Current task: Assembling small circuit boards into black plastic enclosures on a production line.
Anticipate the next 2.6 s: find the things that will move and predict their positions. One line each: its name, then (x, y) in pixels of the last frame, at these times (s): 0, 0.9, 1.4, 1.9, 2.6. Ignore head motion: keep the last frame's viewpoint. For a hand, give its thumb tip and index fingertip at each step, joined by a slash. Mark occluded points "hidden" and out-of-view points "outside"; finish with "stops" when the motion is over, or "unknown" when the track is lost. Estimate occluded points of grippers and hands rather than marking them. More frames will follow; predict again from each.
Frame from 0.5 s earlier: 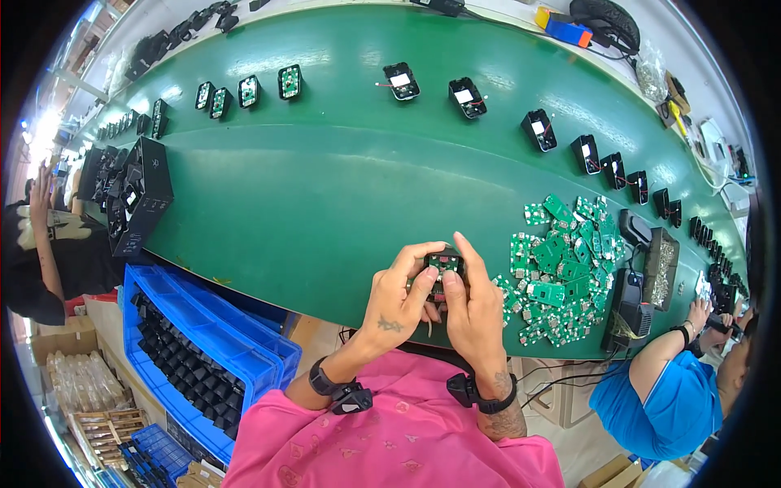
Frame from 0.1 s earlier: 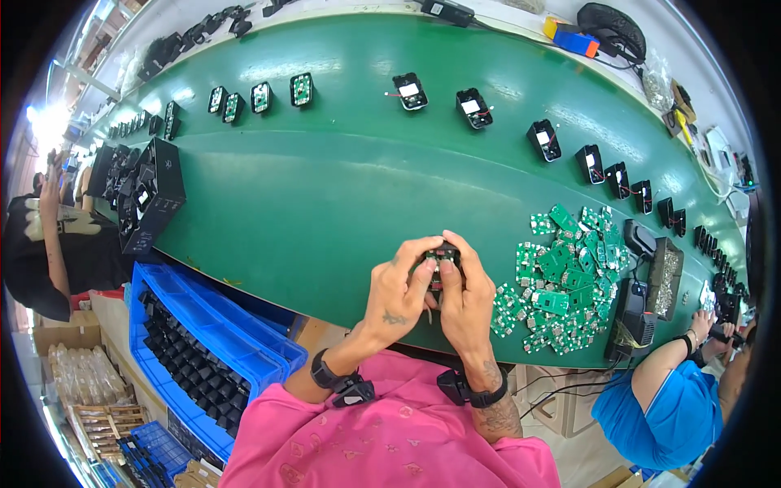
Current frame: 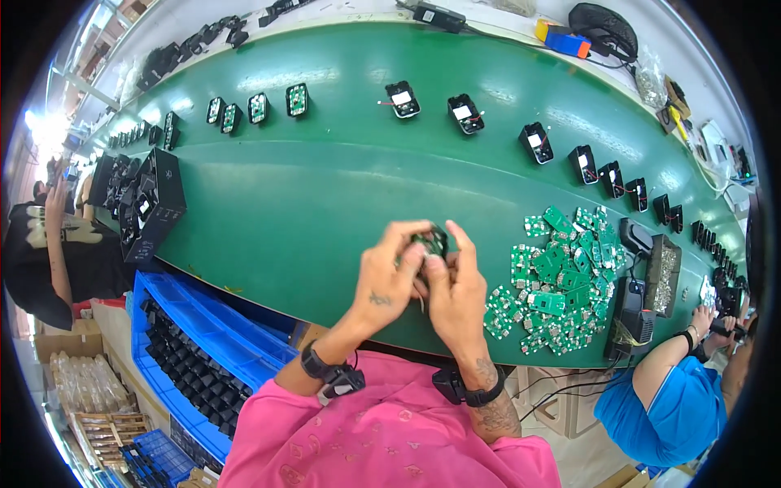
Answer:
black enclosure with green circuit board: (430, 249) (343, 97) stops
black enclosure with white label and wires: (403, 99) (396, 98) (440, 237) (441, 262) (461, 347)
small green circuit board: hidden hidden (473, 331) (475, 336) (477, 315)
left hand: (414, 242)/(419, 223) (403, 119)/(382, 65) (433, 263)/(436, 203) (439, 297)/(427, 230) (462, 309)/(470, 337)
right hand: (431, 264)/(449, 232) (430, 325)/(439, 311) (466, 367)/(482, 338) (483, 356)/(487, 340) (491, 329)/(494, 318)

